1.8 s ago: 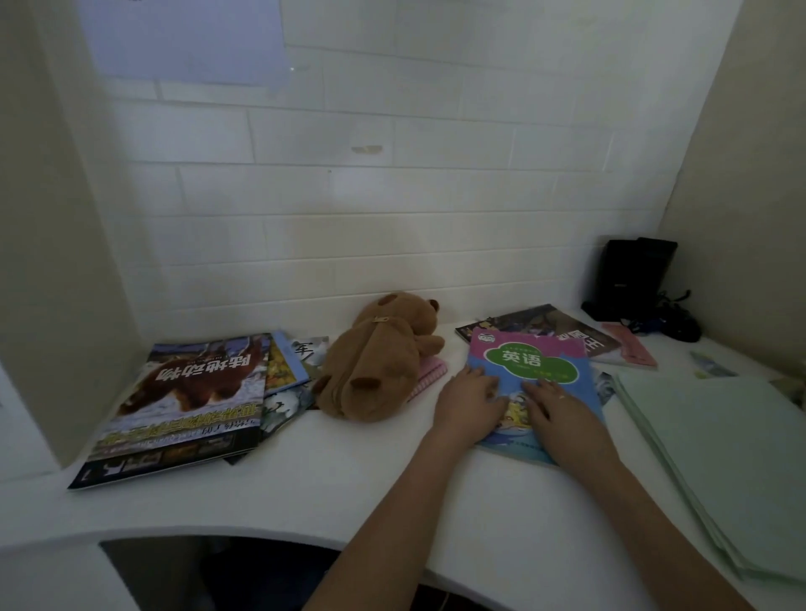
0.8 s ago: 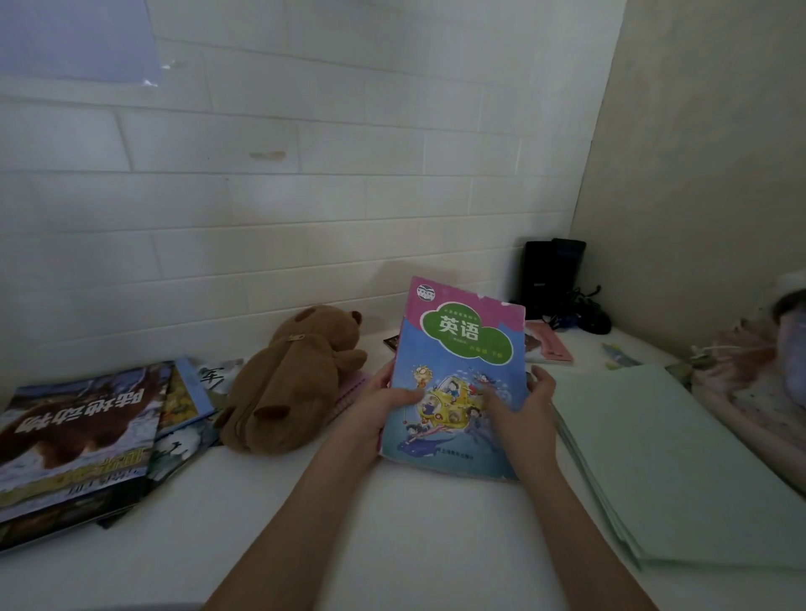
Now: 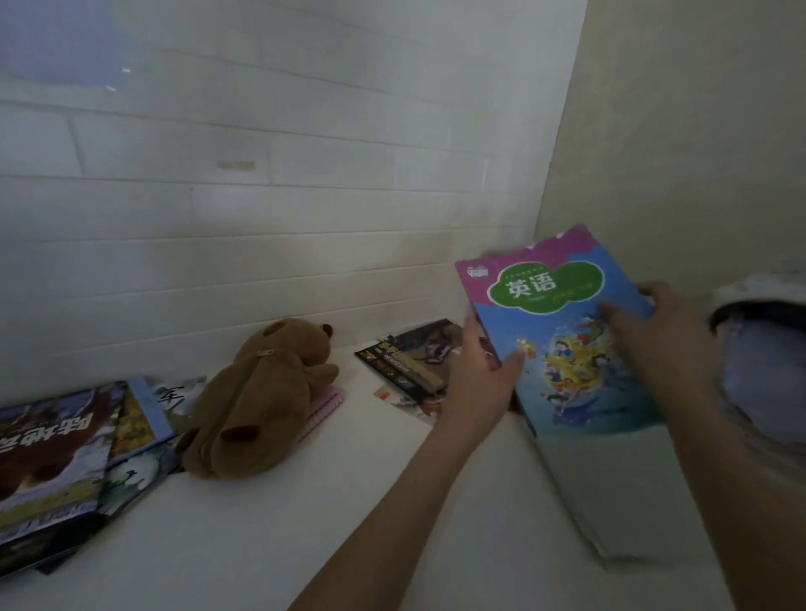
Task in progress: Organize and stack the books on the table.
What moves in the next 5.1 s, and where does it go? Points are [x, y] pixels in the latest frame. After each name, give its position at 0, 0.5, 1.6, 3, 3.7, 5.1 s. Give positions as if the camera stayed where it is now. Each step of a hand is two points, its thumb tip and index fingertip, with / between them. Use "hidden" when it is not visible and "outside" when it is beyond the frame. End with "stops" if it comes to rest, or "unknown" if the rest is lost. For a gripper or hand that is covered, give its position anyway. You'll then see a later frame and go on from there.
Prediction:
blue and pink English textbook: [567, 334] [617, 467] [523, 411] stops
dark brown bird book: [418, 358] [418, 358] [422, 324] [217, 414] [348, 321] [578, 387]
land animals book with camel cover: [44, 469] [44, 469] [44, 469] [51, 324] [354, 426] [619, 465]
left hand: [523, 347]/[499, 314] [521, 387]/[504, 370] [372, 334]/[378, 327] [70, 359]/[66, 347] [278, 371]/[306, 365] [587, 432]/[542, 416]
right hand: [601, 298]/[629, 290] [599, 403]/[600, 377] [422, 364]/[424, 316] [261, 379]/[277, 375] [381, 382]/[376, 394] [631, 428]/[658, 396]

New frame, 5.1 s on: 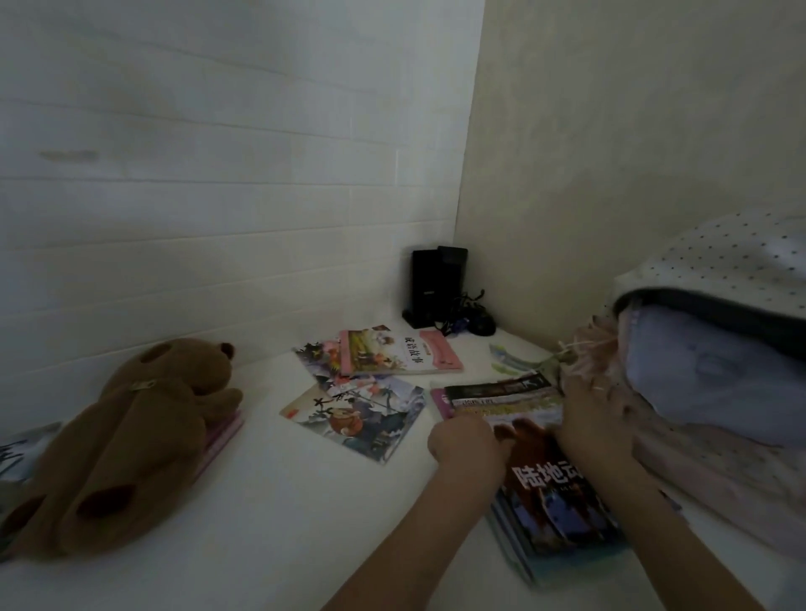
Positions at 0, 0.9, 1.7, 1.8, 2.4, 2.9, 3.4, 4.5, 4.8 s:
land animals book with camel cover: [535, 466] [521, 477] stops
pink idiom story book: [398, 350] [388, 351] [310, 337] [327, 363] [100, 404] [93, 458] [230, 490] hidden hidden
blue idiom story book: outside outside outside outside outside [21, 331] [284, 369] [556, 464] [590, 465]
left hand: [507, 432]/[464, 419] [348, 385]/[318, 360] [271, 352]/[264, 346] [283, 364]/[280, 351] [11, 502]/outside outside [123, 431]/[162, 401] [536, 440]/[482, 387] [460, 404]/[436, 365]
right hand: [548, 421]/[571, 386] [352, 381]/[376, 354] [360, 340]/[347, 336] [355, 349]/[341, 351] [134, 393]/[151, 366] [138, 430]/[145, 413] [263, 384]/[260, 385] [543, 424]/[563, 392] [508, 399]/[494, 375]

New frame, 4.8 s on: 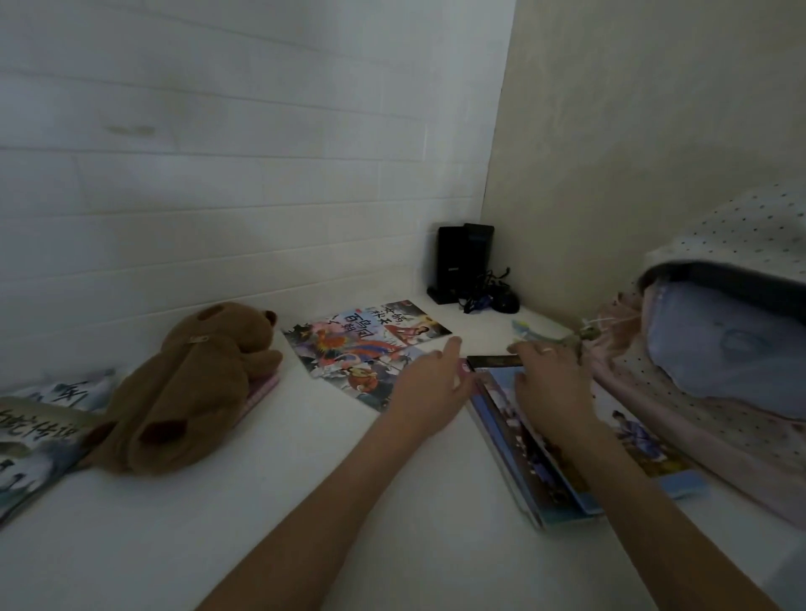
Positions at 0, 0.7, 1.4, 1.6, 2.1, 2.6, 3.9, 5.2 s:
blue idiom story book: [604, 435] [570, 424] stops
colorful phoenix picture book: [343, 340] [332, 325] [399, 308] [402, 316] [389, 322] [348, 336] [346, 270] hidden
gray picture book with orange figure: [368, 380] [368, 380] [368, 380] [360, 364] [352, 364] [335, 383] hidden hidden
Nuwa goddess picture book: [409, 324] [409, 324] [409, 324] [409, 324] [409, 324] [409, 324] [357, 333] [26, 364]
left hand: [477, 369]/[457, 332] [326, 324]/[327, 333] [352, 338]/[327, 330] [369, 379]/[325, 330] [311, 326]/[294, 306] [336, 301]/[340, 311] [326, 322]/[283, 287] [19, 367]/outside
right hand: [525, 368]/[512, 345] [380, 343]/[410, 314] [411, 315]/[424, 312] [425, 315]/[432, 316] [416, 315]/[419, 313] [381, 321]/[395, 306] [382, 309]/[404, 298] [40, 331]/[96, 292]

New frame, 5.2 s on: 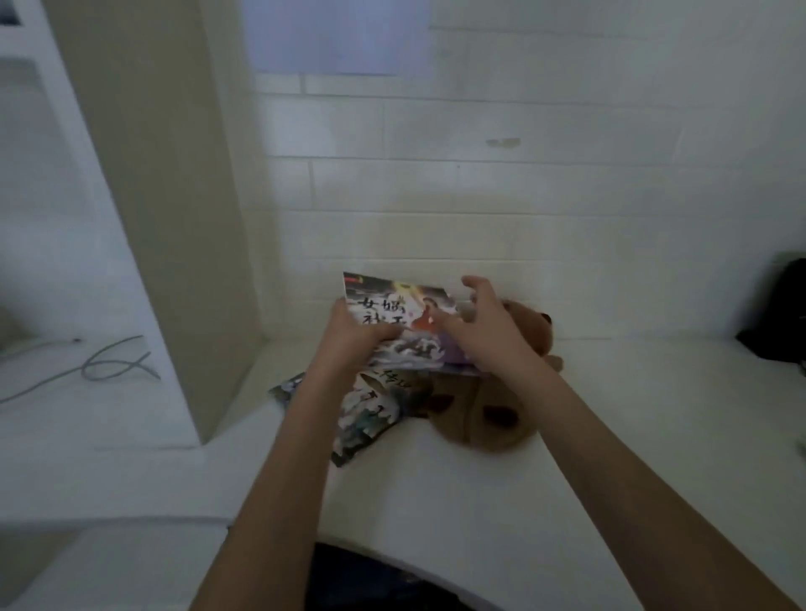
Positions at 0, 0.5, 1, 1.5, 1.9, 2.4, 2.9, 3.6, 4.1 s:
Nuwa goddess picture book: [409, 325] [428, 354] [431, 356] [448, 318] [462, 287] [469, 266] [483, 245] hidden hidden
White Snake picture book: [365, 406] [356, 412] [329, 332] [429, 352] [447, 349] [455, 337] [545, 283] hidden hidden
Mulan picture book: [418, 346] [418, 346] [418, 346] [418, 346] [373, 379] [338, 288] [463, 331] [762, 427] [766, 419]
left hand: [407, 327]/[382, 306] [353, 391]/[312, 373] [291, 303]/[286, 312] [386, 353]/[370, 360] [366, 369]/[336, 359] [309, 287]/[294, 260] [438, 315]/[416, 300] [747, 395]/[690, 365] [736, 397]/[702, 381]
right hand: [430, 303]/[457, 279] [455, 347]/[462, 340] [464, 347]/[467, 335] [479, 326]/[463, 334] [477, 342]/[484, 325] [486, 337]/[495, 316] [531, 316]/[524, 300] outside outside

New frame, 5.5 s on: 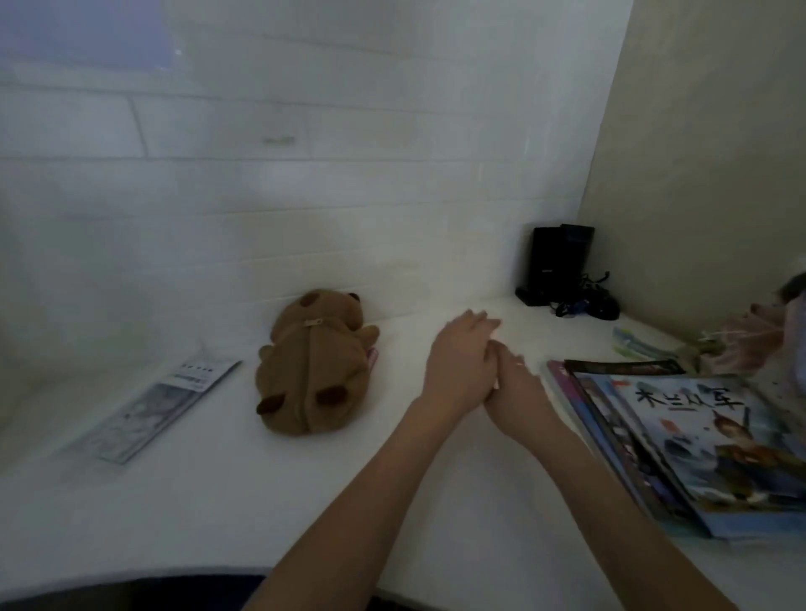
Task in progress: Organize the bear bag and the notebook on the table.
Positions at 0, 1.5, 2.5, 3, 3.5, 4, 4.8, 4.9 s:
small pink spiral notebook: [373, 358] [430, 308] [454, 360] [451, 366] stops
clear plastic stationery packet: [157, 409] [157, 409] [157, 409] [153, 418] [197, 309] [531, 368] [711, 410] [711, 410]
left hand: [486, 346]/[495, 321] [424, 321]/[419, 317] [448, 370]/[441, 349] [236, 367]/[176, 368] [183, 316]/[179, 319] [487, 371]/[512, 361] [421, 349]/[369, 306] [378, 358]/[342, 317]
right hand: [485, 378]/[487, 342] [435, 328]/[436, 318] [462, 370]/[466, 351] [392, 363]/[390, 339] [343, 346]/[332, 347] [539, 352]/[530, 329] [604, 372]/[591, 363] [544, 372]/[530, 358]

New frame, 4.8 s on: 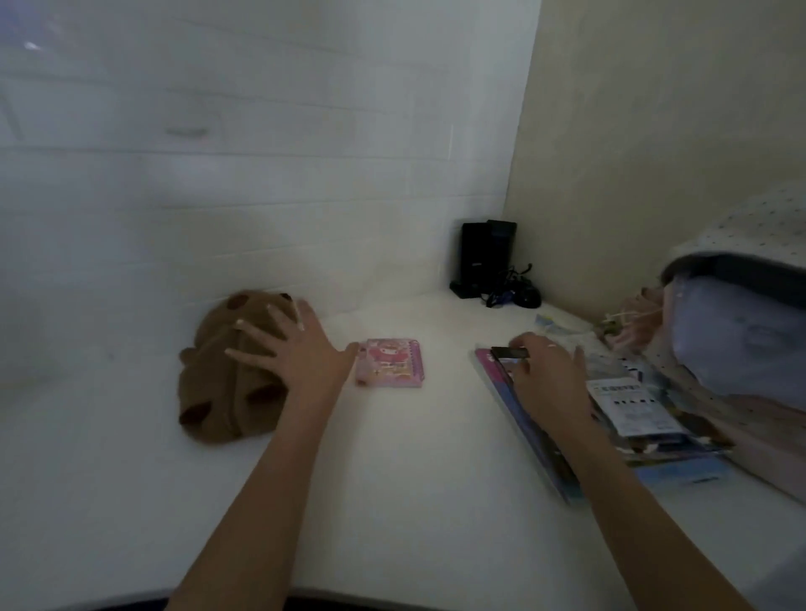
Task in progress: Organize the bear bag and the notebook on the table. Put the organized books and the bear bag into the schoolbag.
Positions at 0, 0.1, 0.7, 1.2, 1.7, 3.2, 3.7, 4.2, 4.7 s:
brown plush bear bag: [239, 368] [233, 366] [422, 311] [613, 356] [622, 372] stops
pink and white polka-dot backpack: [730, 334] [730, 334] [730, 334] outside outside outside [250, 336] [166, 395] [138, 447]
left hand: [353, 346]/[298, 305] [311, 358]/[270, 318] [447, 282]/[426, 274] [695, 398]/[662, 363] [734, 360]/[702, 298] outside [429, 260]/[431, 224] [378, 425]/[372, 381] [256, 242]/[252, 251]
right hand: [521, 356]/[511, 348] [469, 359]/[457, 347] [458, 284]/[429, 290] [697, 369]/[713, 334] outside/[798, 252] unknown

